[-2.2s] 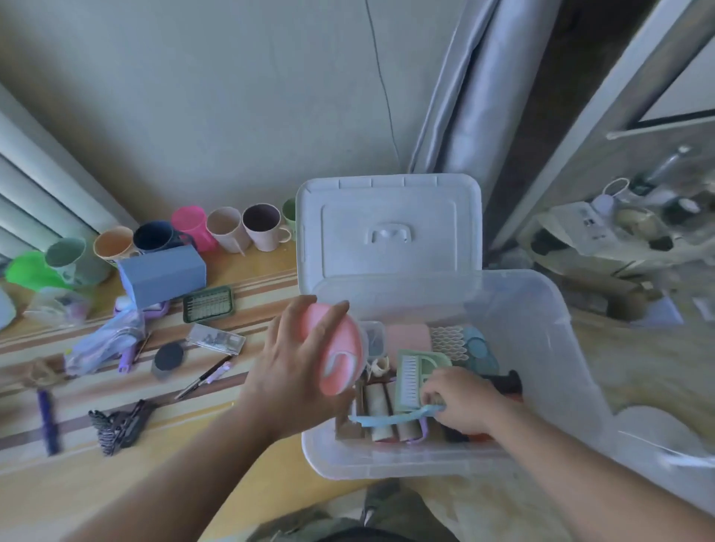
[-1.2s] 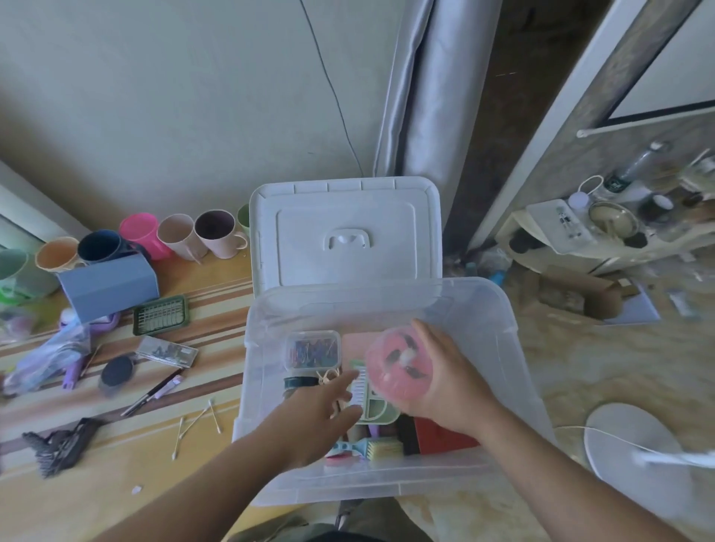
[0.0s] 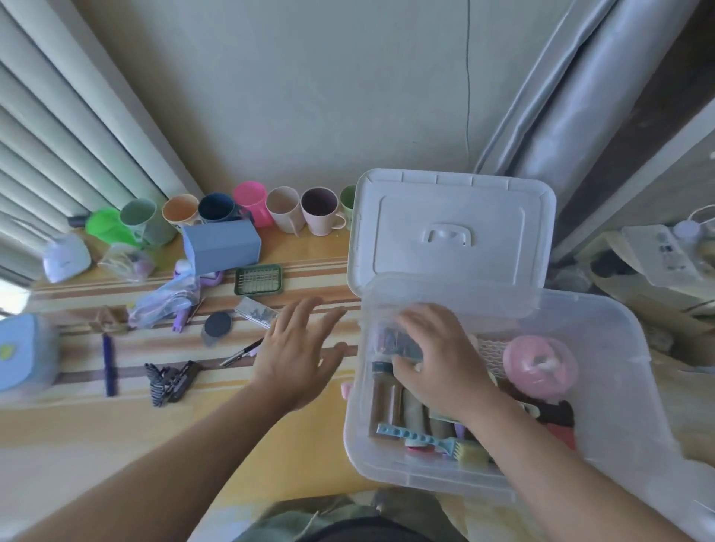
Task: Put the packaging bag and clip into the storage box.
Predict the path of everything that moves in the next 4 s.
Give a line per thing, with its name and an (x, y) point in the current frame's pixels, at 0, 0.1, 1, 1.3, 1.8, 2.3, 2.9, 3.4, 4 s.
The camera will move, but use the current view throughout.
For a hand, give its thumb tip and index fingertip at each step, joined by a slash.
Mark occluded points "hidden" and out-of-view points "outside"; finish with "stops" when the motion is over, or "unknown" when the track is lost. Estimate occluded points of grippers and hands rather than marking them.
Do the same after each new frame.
clear packaging bag with pastel items: (164, 302) (164, 302) (177, 297) (161, 295) (260, 270) (404, 316) (445, 355) (437, 412) (405, 426)
small flat clear box: (256, 312) (256, 312) (262, 315) (255, 313) (344, 273) (425, 340) hidden hidden (425, 342)
left hand: (340, 345)/(337, 311) (290, 341)/(287, 312) (177, 321)/(157, 287) (154, 324)/(146, 306) (263, 297)/(253, 263) (398, 346)/(394, 283) (436, 384)/(437, 335) (461, 397)/(451, 351) (397, 390)/(404, 348)
right hand: (399, 352)/(392, 321) (349, 340)/(343, 312) (258, 322)/(269, 310) (251, 322)/(260, 307) (340, 294)/(351, 275) (436, 353)/(436, 331) (478, 348)/(474, 327) (455, 424)/(458, 407) (423, 426)/(427, 419)

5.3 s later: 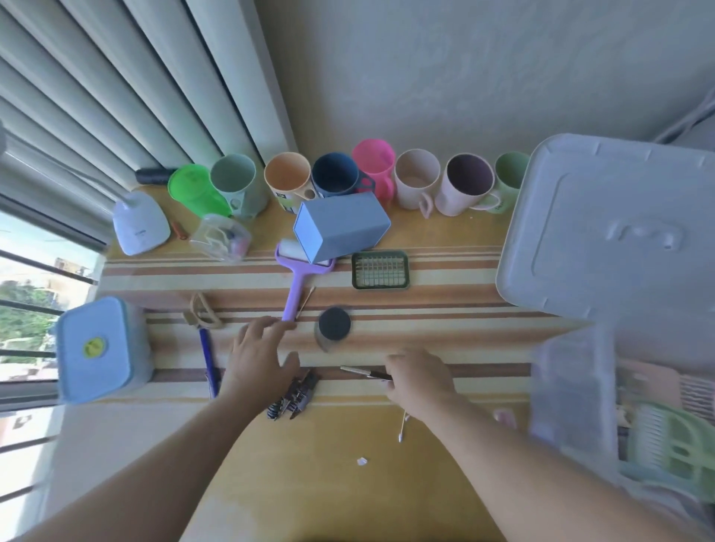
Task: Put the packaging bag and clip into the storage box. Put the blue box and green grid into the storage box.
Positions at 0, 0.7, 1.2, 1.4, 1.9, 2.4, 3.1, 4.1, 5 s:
bunch of black hair clips: (293, 397) (305, 394) (458, 370) (687, 414) (711, 424) outside outside (689, 428) (680, 430)
thin black pen: (369, 373) (386, 383) (616, 383) outside hidden hidden (637, 453) stops
left hand: (291, 356)/(291, 330) (312, 414)/(305, 385) (481, 392)/(467, 375) outside/(701, 421) outside outside outside (681, 452)/(687, 425) (431, 367)/(425, 319)
right hand: (387, 373)/(394, 371) (403, 397)/(402, 400) (634, 415)/(649, 426) outside (637, 457)/(640, 443) outside outside (711, 445)/(710, 441) (590, 374)/(592, 329)

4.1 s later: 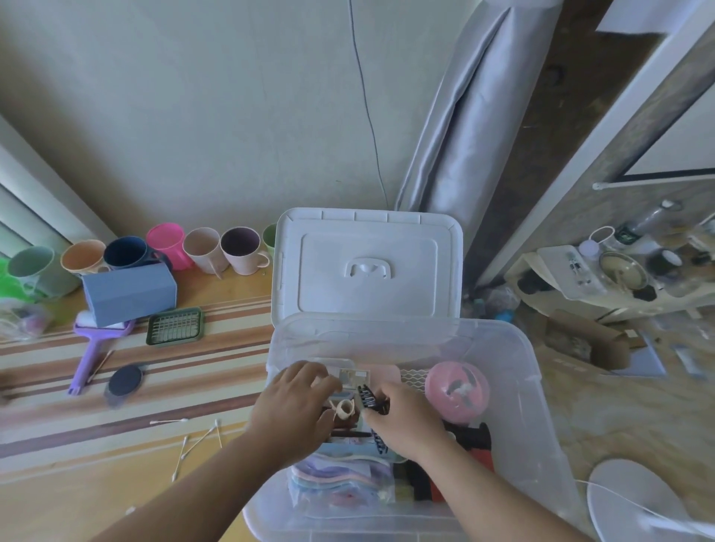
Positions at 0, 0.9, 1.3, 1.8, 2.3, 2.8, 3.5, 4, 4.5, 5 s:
bunch of black hair clips: (372, 402) (389, 412) stops
blue faceted box: (130, 293) (130, 293) (130, 293) (131, 313) (156, 383) (200, 365) (455, 398) (442, 457) (459, 477) (459, 477)
dark green grid tray: (175, 326) (175, 326) (175, 326) (175, 326) (175, 326) (186, 348) (342, 374) (353, 415) (361, 432) (414, 372)
left hand: (329, 415)/(335, 394) (142, 387)/(142, 349) (81, 339)/(62, 289) (96, 339)/(89, 286) (79, 333)/(90, 325) (184, 371)/(188, 337) (348, 413)/(352, 330) (345, 450)/(365, 370) (348, 464)/(370, 380) (305, 444)/(313, 408)
right hand: (364, 408)/(372, 406) (248, 365)/(247, 332) (154, 333)/(151, 296) (148, 327)/(144, 270) (142, 403)/(157, 355) (171, 402)/(190, 343) (458, 454)/(479, 401) (483, 503)/(470, 435) (360, 470)/(364, 389) (421, 401)/(434, 353)

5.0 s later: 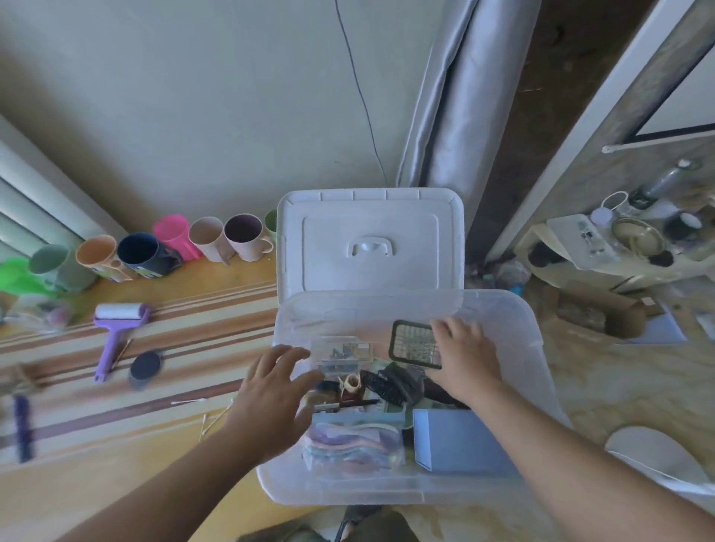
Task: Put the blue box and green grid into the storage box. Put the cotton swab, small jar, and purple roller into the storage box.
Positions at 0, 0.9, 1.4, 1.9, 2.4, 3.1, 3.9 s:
bunch of cotton swabs: (214, 421) (214, 421) (214, 421) (206, 429) (206, 423) (209, 430) (204, 433)
single cotton swab: (189, 401) (189, 401) (189, 401) (198, 417) (140, 405) (134, 400) (126, 393)
single cotton swab: (122, 352) (122, 352) (122, 352) (122, 352) (122, 352) (129, 348) (108, 357)
left hand: (312, 414)/(318, 381) (173, 410)/(175, 382) (108, 388)/(118, 363) (178, 425)/(191, 410) (136, 408)/(133, 409) (113, 351)/(109, 351) (131, 384)/(133, 390)
right hand: (424, 371)/(435, 325) (310, 337)/(298, 316) (204, 417)/(211, 394) (218, 433)/(221, 427) (202, 442)/(209, 436) (229, 459)/(223, 445) (217, 447)/(221, 438)

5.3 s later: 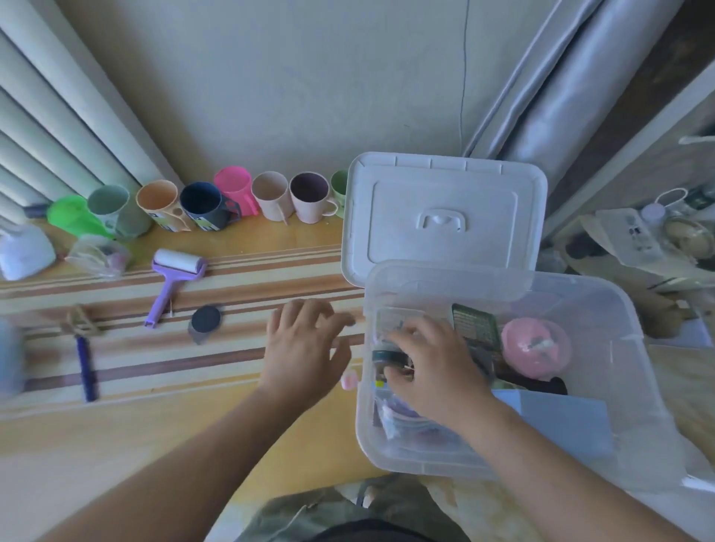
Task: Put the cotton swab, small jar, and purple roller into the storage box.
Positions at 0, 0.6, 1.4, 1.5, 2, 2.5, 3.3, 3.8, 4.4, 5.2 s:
black round disc: (206, 318) (206, 318) (216, 340) (222, 354) (279, 332) (498, 395) hidden hidden hidden hidden
small pink case: (350, 380) (326, 393) (294, 412) (289, 409) (314, 351) (578, 417) hidden hidden hidden hidden
translucent gray protractor: (197, 334) (197, 334) (197, 334) (197, 334) (197, 334) (197, 334) (197, 334) (197, 334) (197, 334) (241, 335)
purple lint roller: (173, 276) (173, 276) (173, 276) (173, 276) (173, 276) (173, 276) (173, 276) (173, 276) (173, 276) (194, 288)
left hand: (341, 341)/(345, 324) (175, 361)/(183, 336) (213, 354)/(219, 328) (218, 363)/(224, 339) (282, 356)/(285, 310) (499, 421)/(512, 373) (479, 367)/(488, 333) (175, 344)/(172, 317) (164, 310)/(159, 287) (167, 320)/(179, 307)
right hand: (390, 367)/(390, 343) (326, 376)/(333, 341) (287, 417)/(290, 399) (285, 416)/(283, 408) (306, 361)/(315, 341) (575, 433)/(568, 412) (519, 382)/(511, 336) (238, 325)/(229, 296) (206, 331)/(194, 308) (243, 338)/(252, 326)

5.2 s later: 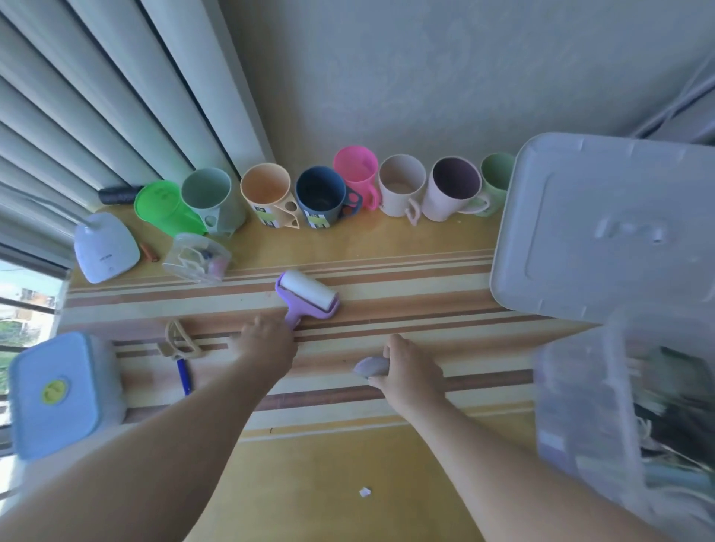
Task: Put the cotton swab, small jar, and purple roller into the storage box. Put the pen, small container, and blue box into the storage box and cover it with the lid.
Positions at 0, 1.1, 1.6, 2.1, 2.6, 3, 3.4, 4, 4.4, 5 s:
purple lint roller: (304, 301) outside outside outside outside outside hidden hidden hidden hidden
blue pen: (184, 377) (184, 377) (184, 377) (184, 377) (184, 377) (184, 377) (184, 377) (259, 396) (311, 403) (337, 407)
left hand: (280, 343)/(289, 324) (701, 448)/(683, 457) outside (665, 449)/(650, 440) (661, 468)/(649, 397) (276, 451)/(262, 407) (151, 409)/(151, 367) (185, 363)/(190, 317) (176, 336)/(163, 318) (197, 288)/(188, 244)
right hand: (376, 372)/(389, 359) (675, 440)/(663, 424) outside outside (704, 447)/(694, 402) (389, 437)/(375, 393) (189, 435)/(226, 395) (271, 407)/(274, 403) (313, 424)/(317, 423) (344, 430)/(347, 432)

